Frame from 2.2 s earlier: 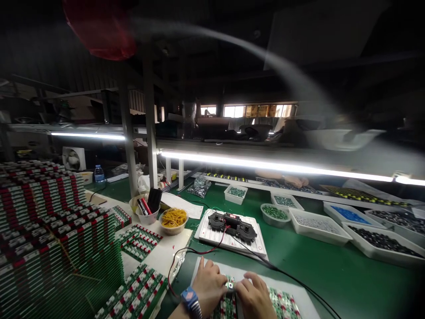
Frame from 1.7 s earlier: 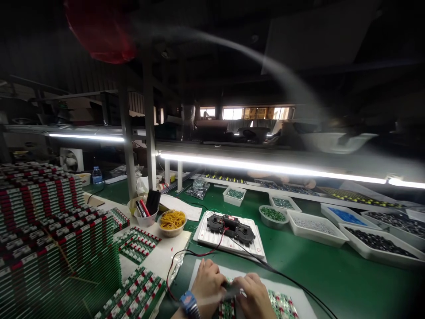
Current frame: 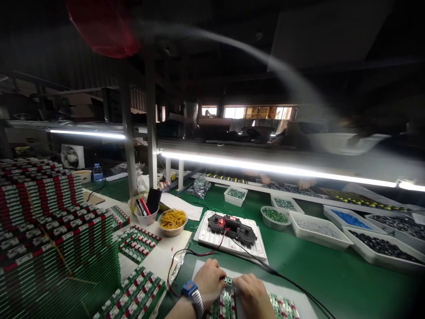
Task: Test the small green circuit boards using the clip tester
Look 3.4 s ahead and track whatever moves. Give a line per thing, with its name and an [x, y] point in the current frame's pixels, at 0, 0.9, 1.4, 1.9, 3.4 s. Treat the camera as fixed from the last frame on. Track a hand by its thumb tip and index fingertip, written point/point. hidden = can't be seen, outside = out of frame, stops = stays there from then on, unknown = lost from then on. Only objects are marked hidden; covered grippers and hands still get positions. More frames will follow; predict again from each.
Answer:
small green clip tester with wires: [228, 282] [219, 276] [218, 279] [218, 279] [219, 286]
left hand: [223, 282]/[227, 280] [213, 278]/[217, 272] [213, 279]/[218, 276] [213, 279]/[217, 275] [214, 292]/[219, 284]
right hand: [239, 287]/[235, 290] [231, 282]/[222, 280] [229, 281]/[224, 286] [229, 281]/[223, 284] [232, 288]/[227, 295]

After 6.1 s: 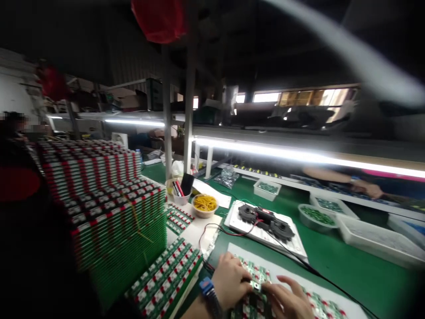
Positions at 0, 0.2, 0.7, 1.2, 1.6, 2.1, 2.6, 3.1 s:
small green clip tester with wires: [256, 286] [255, 289] [254, 292] [254, 292] [255, 300] stops
left hand: [255, 288]/[255, 280] [252, 292]/[254, 283] [249, 294]/[254, 289] [248, 290]/[250, 287] [249, 302]/[253, 295] [249, 310]/[250, 299] [249, 311]/[253, 302] [248, 304]/[252, 301]
right hand: [270, 291]/[263, 286] [269, 296]/[261, 291] [272, 301]/[260, 299] [270, 295]/[261, 296] [269, 304]/[263, 303] unknown

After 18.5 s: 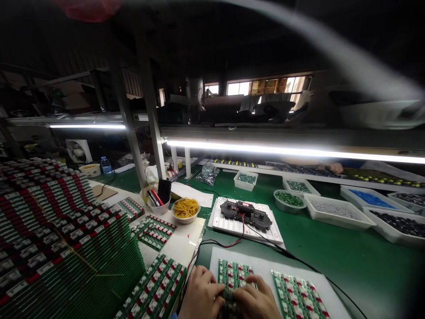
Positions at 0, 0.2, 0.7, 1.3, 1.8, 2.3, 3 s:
small green clip tester with wires: [228, 293] [227, 291] [227, 292] [227, 282] [226, 281] [227, 283] [226, 273]
left hand: [217, 297]/[222, 296] [217, 291]/[223, 290] [218, 294]/[226, 291] [220, 283]/[224, 284] [224, 286]/[225, 283] [224, 284]/[223, 281] [224, 277]/[226, 270]
right hand: [239, 294]/[232, 295] [238, 292]/[232, 292] [237, 292]/[232, 296] [238, 286]/[231, 285] [239, 287]/[231, 286] [240, 284]/[233, 287] [239, 276]/[231, 277]

